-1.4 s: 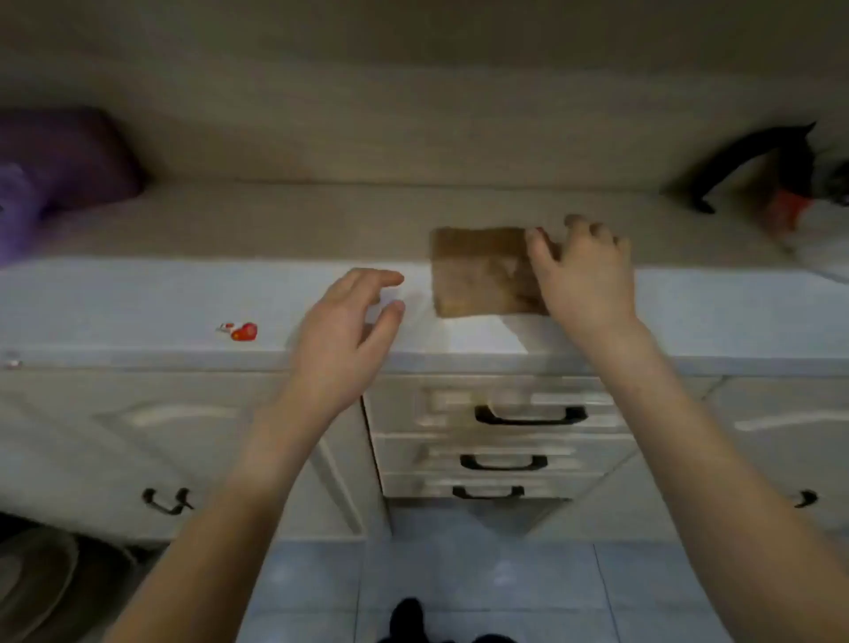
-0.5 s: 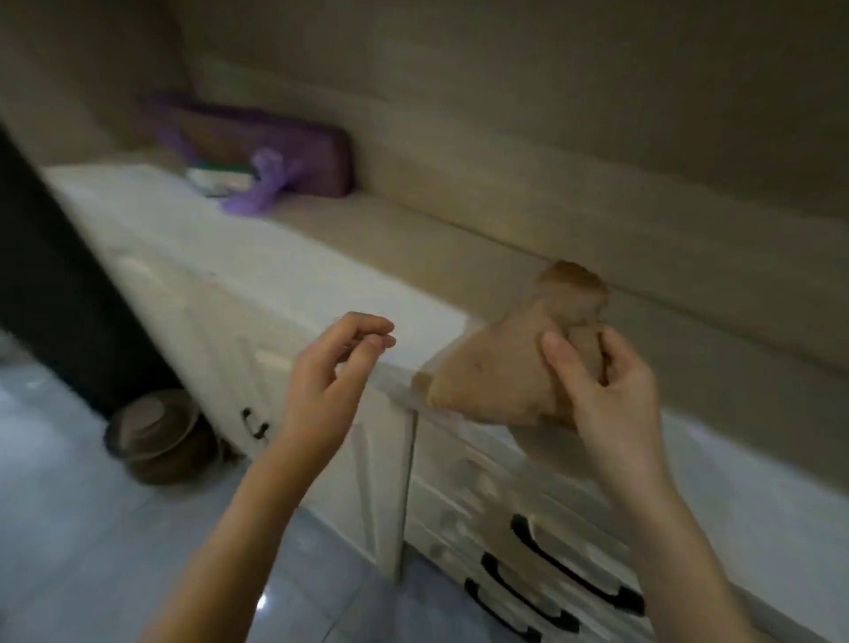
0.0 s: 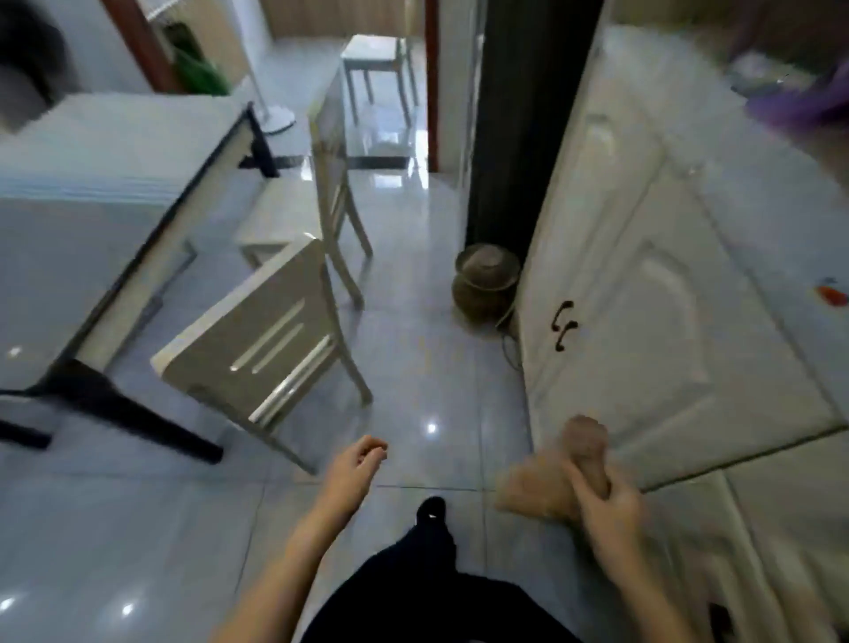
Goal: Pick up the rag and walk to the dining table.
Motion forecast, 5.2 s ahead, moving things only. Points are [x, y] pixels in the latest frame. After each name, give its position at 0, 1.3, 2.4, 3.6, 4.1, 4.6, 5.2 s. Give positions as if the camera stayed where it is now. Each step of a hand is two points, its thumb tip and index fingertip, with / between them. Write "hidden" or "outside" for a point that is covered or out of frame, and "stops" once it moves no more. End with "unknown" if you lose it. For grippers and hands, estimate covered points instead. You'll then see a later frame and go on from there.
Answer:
brown rag: [557, 475] [506, 223] [389, 91] [378, 15] [317, 4] [255, 22] [155, 23]
left hand: [385, 453]/[392, 458] [378, 264]/[387, 262] [342, 154]/[348, 148] [319, 48]/[323, 44] [304, 44]/[307, 40] [268, 52]/[270, 50] [196, 45]/[194, 55]
right hand: [556, 463]/[572, 485] [509, 219]/[511, 223] [391, 88]/[393, 89] [379, 14]/[380, 14] [316, 2]/[319, 2] [254, 18]/[257, 17] [150, 21]/[144, 20]

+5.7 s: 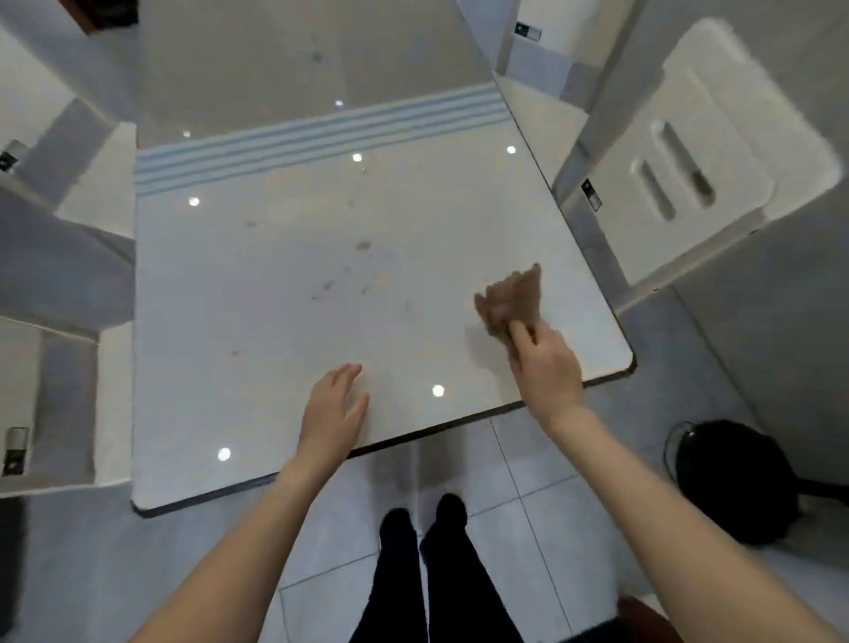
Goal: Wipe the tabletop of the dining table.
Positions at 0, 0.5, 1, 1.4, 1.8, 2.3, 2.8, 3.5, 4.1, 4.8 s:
brown rag: [512, 304] [502, 336] [468, 347] [447, 261] [529, 233] [531, 230] [446, 292] [396, 248] [296, 280] [249, 306]
left hand: [362, 394]/[358, 369] [373, 350]/[368, 324] stops
right hand: [521, 366]/[521, 337] [479, 339]/[473, 311] [447, 367]/[434, 336] [420, 262]/[430, 233] [501, 223]/[519, 203] [509, 239]/[501, 216] [443, 321]/[414, 305] [390, 271]/[362, 254] [290, 305]/[261, 289] [248, 327]/[218, 318]

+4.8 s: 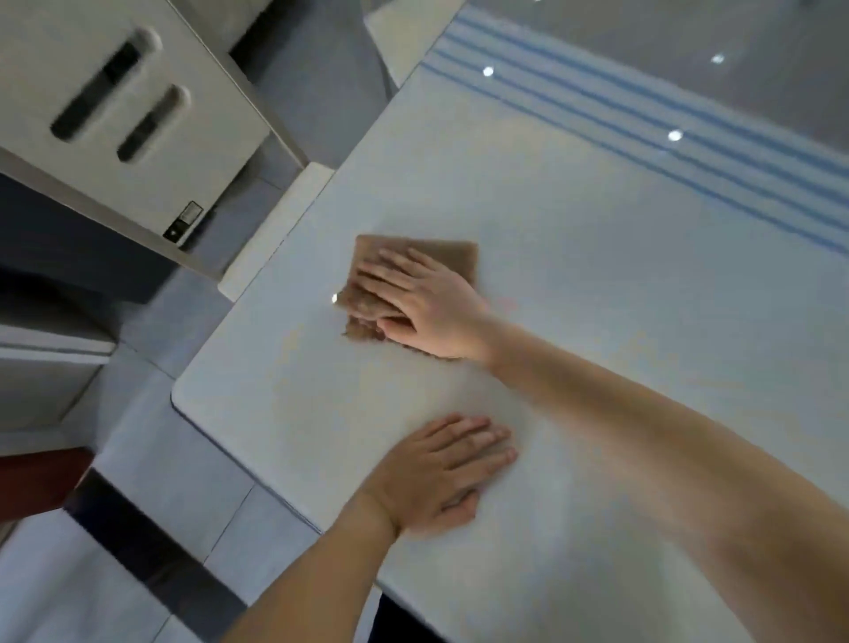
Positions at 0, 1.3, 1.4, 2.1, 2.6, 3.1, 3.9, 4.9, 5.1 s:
brown rag: [409, 294] outside outside outside outside outside [536, 503] [362, 383] [399, 388]
left hand: [477, 484]/[507, 447] [475, 485]/[505, 444] [476, 488]/[506, 444] [478, 485]/[509, 444] [477, 487]/[507, 445] [477, 490]/[508, 446] [284, 363]/[290, 320] stops
right hand: [386, 321]/[371, 279] outside/[589, 617] outside/[769, 611] [773, 627]/outside [675, 630]/[726, 576] outside/[639, 577] [491, 505]/[495, 441] [316, 400]/[326, 346] [367, 415]/[354, 361]

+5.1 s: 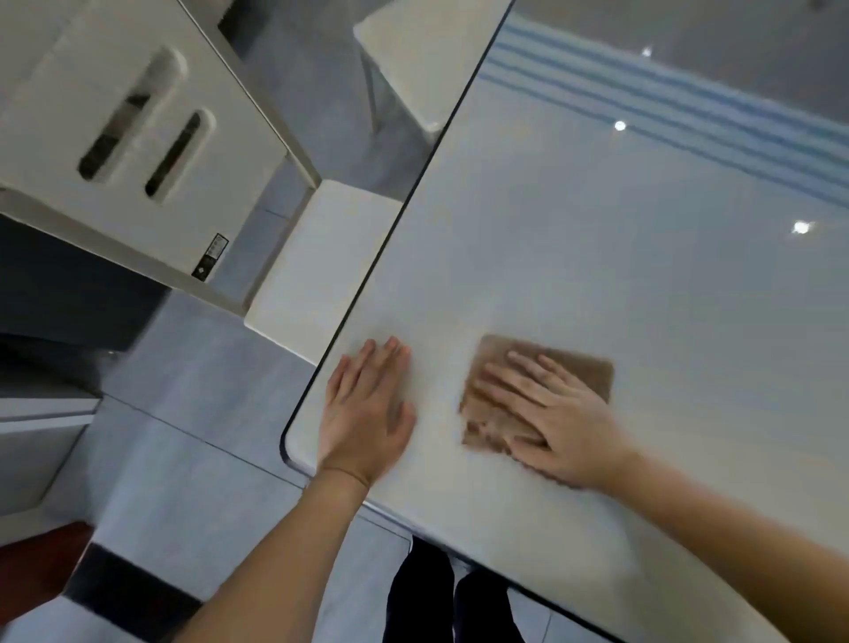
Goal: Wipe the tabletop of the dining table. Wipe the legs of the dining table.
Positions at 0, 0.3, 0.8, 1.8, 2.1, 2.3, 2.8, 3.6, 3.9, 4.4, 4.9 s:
brown rag: [537, 404] [574, 172] [531, 128] [525, 472] [662, 452] [502, 448] [754, 583] outside outside outside outside
left hand: [405, 399]/[400, 350] [406, 397]/[402, 349] [406, 398]/[404, 350] [406, 397]/[400, 349] [405, 401]/[402, 349] [405, 401]/[402, 350] [403, 401]/[401, 352] [388, 504]/[404, 476] outside outside [171, 496]/[196, 486]
right hand: [505, 437]/[481, 384] [524, 166]/[548, 133] [490, 128]/[502, 96] [484, 508]/[474, 442] [617, 425]/[667, 397] [454, 438]/[490, 392] [719, 534]/[788, 528] [664, 633]/[621, 624] outside outside outside

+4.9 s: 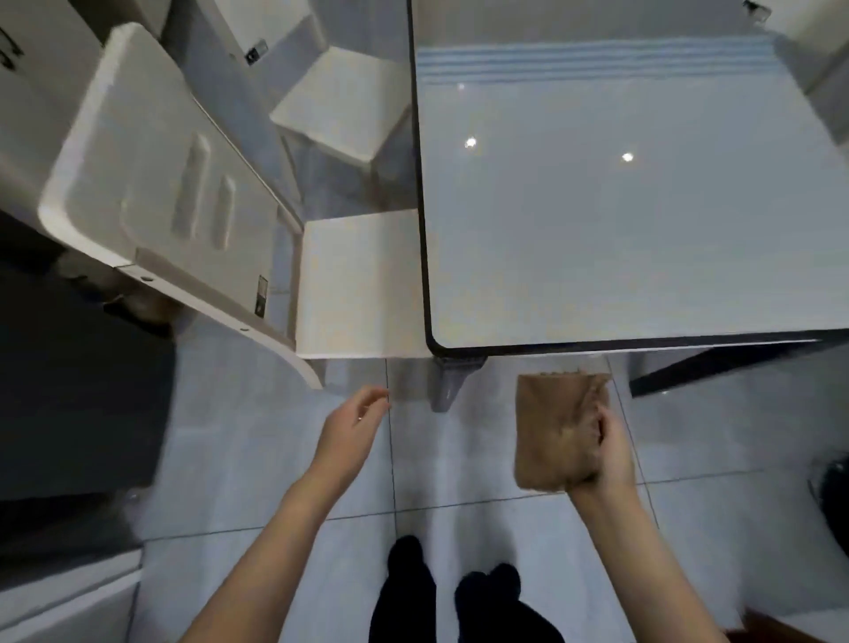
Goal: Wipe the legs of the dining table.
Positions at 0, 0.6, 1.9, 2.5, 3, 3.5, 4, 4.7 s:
brown rag: [560, 431] [510, 390] [477, 386] [449, 368] [468, 384] [465, 387] [451, 381] [466, 368]
left hand: [383, 401]/[392, 394] [436, 360]/[442, 352] [435, 368]/[439, 361] [436, 372]/[438, 356] [436, 366]/[438, 356] stops
right hand: [589, 402]/[574, 398] [539, 379]/[528, 373] [469, 385]/[468, 372] [435, 367]/[423, 355] [456, 380]/[452, 368] [461, 388]/[459, 370] [439, 381]/[435, 360] [472, 371]/[482, 358]

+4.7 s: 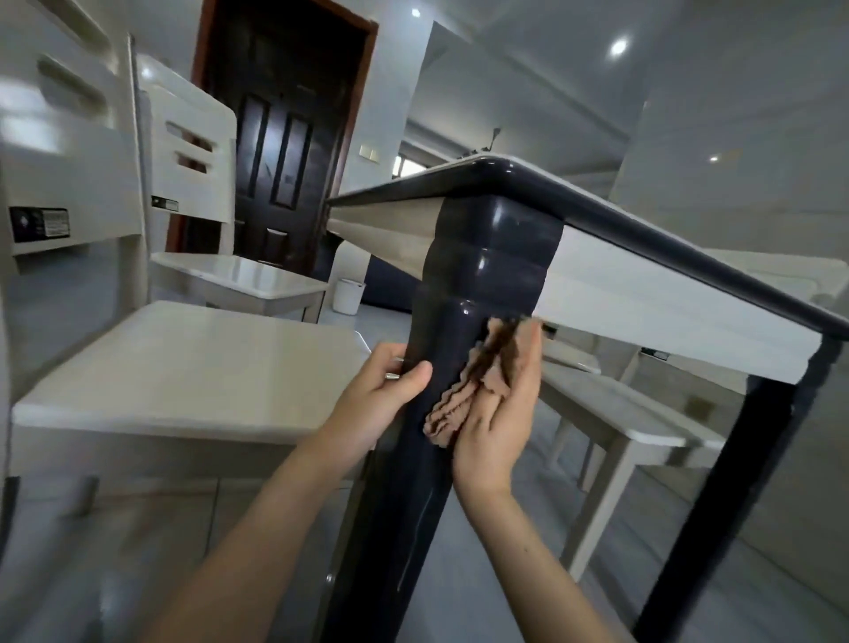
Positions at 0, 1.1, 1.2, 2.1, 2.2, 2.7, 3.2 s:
brown rag: [480, 378] [445, 484] [444, 478] [427, 554] [444, 492] [446, 478] outside
left hand: [425, 363]/[425, 352] [426, 360]/[424, 357] [427, 361]/[424, 358] [428, 362]/[425, 357] [429, 363]/[423, 360] [429, 363]/[424, 368] [438, 380]/[423, 360]
right hand: [497, 370]/[515, 332] [439, 461]/[441, 442] [442, 454]/[442, 444] [425, 532]/[419, 528] [444, 473]/[440, 471] [441, 463]/[443, 460] outside/[400, 620]

